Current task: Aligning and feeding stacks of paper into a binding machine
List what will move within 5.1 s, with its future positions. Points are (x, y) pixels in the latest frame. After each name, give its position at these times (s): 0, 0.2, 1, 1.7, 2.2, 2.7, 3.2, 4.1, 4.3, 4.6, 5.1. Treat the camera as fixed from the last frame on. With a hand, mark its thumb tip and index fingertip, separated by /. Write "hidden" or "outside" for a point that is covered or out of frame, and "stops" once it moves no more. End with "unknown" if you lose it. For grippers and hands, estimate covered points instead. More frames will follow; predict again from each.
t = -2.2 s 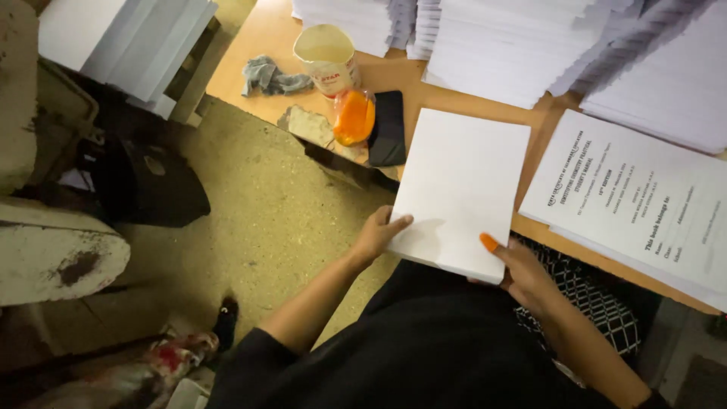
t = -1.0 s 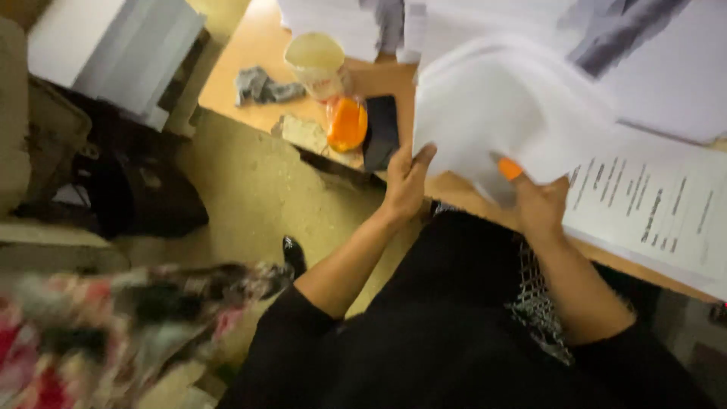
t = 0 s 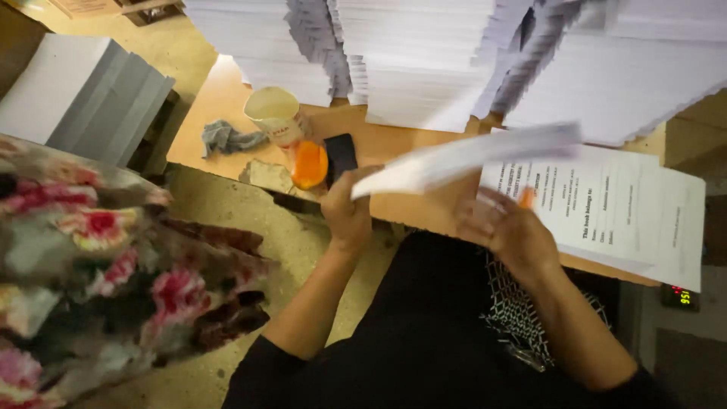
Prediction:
stack of white printed pages: (466, 159) (440, 222) (453, 134) (438, 138) (434, 164) (413, 178) (410, 188) (387, 190) (383, 185) (493, 219) (633, 195)
left hand: (380, 180)/(377, 180) (402, 218)/(405, 215) (360, 141)/(354, 128) (380, 178)/(361, 160) (387, 203)/(369, 199) (383, 220)/(363, 207) (383, 224)/(358, 214) (365, 228)/(349, 218) (364, 225)/(342, 201) (454, 222)/(438, 215) (599, 191)/(576, 182)
right hand: (513, 203)/(488, 192) (530, 213)/(488, 212) (497, 168)/(534, 143) (455, 152)/(476, 130) (460, 153)/(470, 127) (464, 174)/(466, 141) (469, 171)/(463, 145) (447, 181)/(449, 154) (470, 181)/(474, 163) (567, 225)/(589, 203) (696, 221)/outside

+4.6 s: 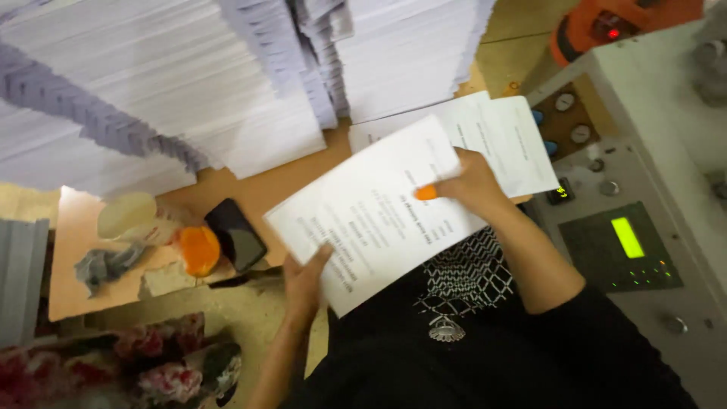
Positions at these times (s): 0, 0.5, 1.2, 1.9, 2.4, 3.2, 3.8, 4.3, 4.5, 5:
stack of white printed pages: (375, 214) (472, 136) (453, 154) stops
left hand: (332, 239)/(320, 238) (429, 153)/(413, 153) (411, 164)/(390, 156) (428, 292)/(454, 276) (436, 290)/(438, 260) (420, 279)/(431, 248) (394, 269)/(403, 241) (414, 272)/(418, 249) (423, 277)/(428, 254) (429, 284)/(434, 264)
right hand: (416, 196)/(427, 167) (516, 137)/(544, 114) (503, 143)/(530, 124) (451, 285)/(442, 270) (463, 266)/(454, 254) (458, 263)/(450, 253) (433, 257)/(434, 253) (443, 260)/(443, 252) (455, 260)/(448, 251) (461, 261)/(452, 248)

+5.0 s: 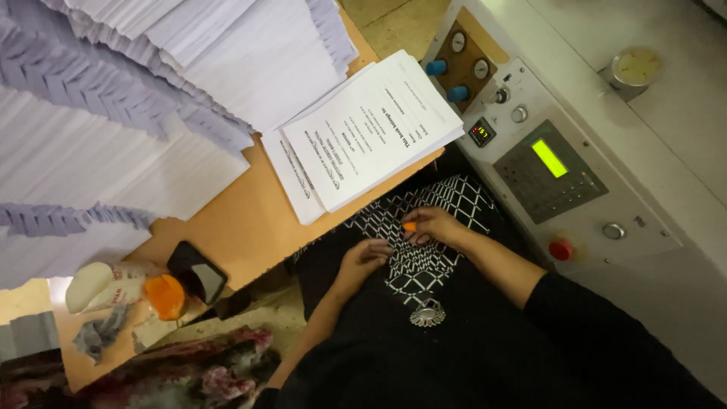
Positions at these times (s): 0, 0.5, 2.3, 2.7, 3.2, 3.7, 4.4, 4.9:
stack of white printed pages: (370, 130) (370, 130) (342, 217) (299, 170) (221, 188) (227, 211) (220, 218) (221, 211)
left hand: (387, 261)/(387, 241) (319, 222)/(319, 211) unknown
right hand: (413, 230)/(403, 220) (409, 201)/(399, 189) (407, 206)/(402, 193) (328, 173)/(338, 157) (212, 164)/(198, 143) (222, 187)/(207, 170) (215, 202)/(207, 178) (148, 220)/(143, 223)

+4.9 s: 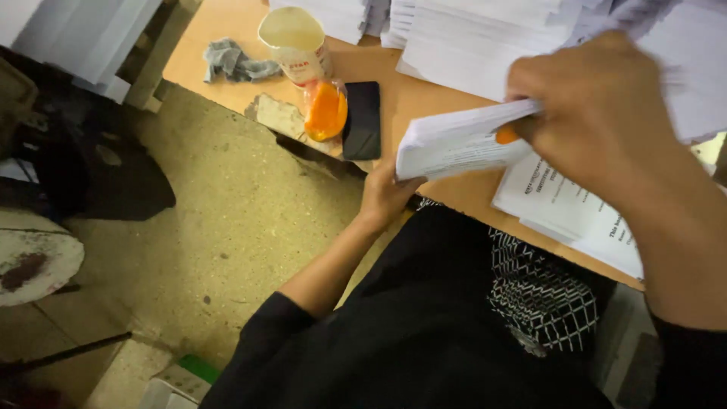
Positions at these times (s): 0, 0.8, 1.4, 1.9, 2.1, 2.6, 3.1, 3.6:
stack of white printed pages: (483, 134) (473, 148) (485, 127) (463, 143) (435, 145) (510, 199) (567, 195) (556, 196)
left hand: (420, 182)/(411, 161) (413, 187)/(411, 165) (386, 169)/(376, 155) (386, 183)/(378, 176) (372, 192)/(369, 187) (446, 212)/(440, 182) (506, 186)/(502, 158) (488, 182)/(485, 165)
right hand: (520, 115)/(517, 114) (507, 144)/(501, 141) (520, 131)/(551, 103) (492, 144)/(502, 114) (491, 150)/(503, 114) (579, 244)/(586, 222) (605, 235)/(635, 221) (604, 240)/(635, 227)

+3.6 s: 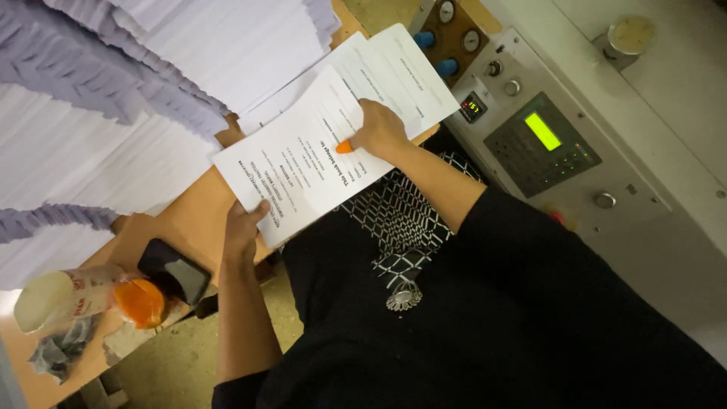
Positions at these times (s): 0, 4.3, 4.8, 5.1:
stack of white printed pages: (304, 157) outside hidden hidden
left hand: (269, 199)/(260, 190) outside (470, 89)/(479, 44) (364, 174)/(354, 141)
right hand: (349, 148)/(356, 116) outside unknown

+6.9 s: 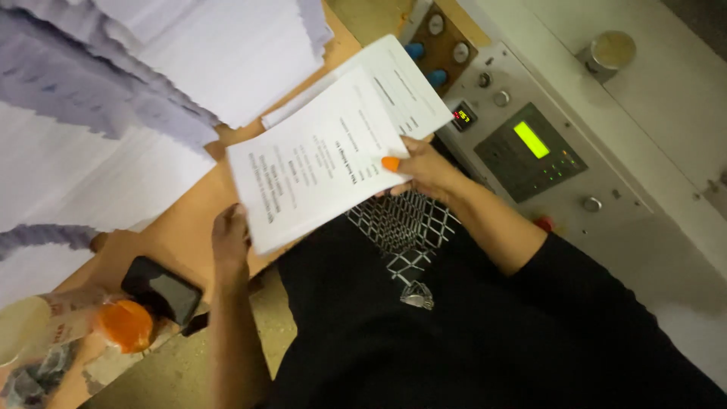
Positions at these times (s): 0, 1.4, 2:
stack of white printed pages: (318, 161) (328, 136) (334, 125)
left hand: (244, 204)/(238, 203) (267, 178)/(231, 174) (270, 163)/(233, 149)
right hand: (379, 164)/(379, 141) (373, 129)/(379, 98) (375, 121)/(386, 90)

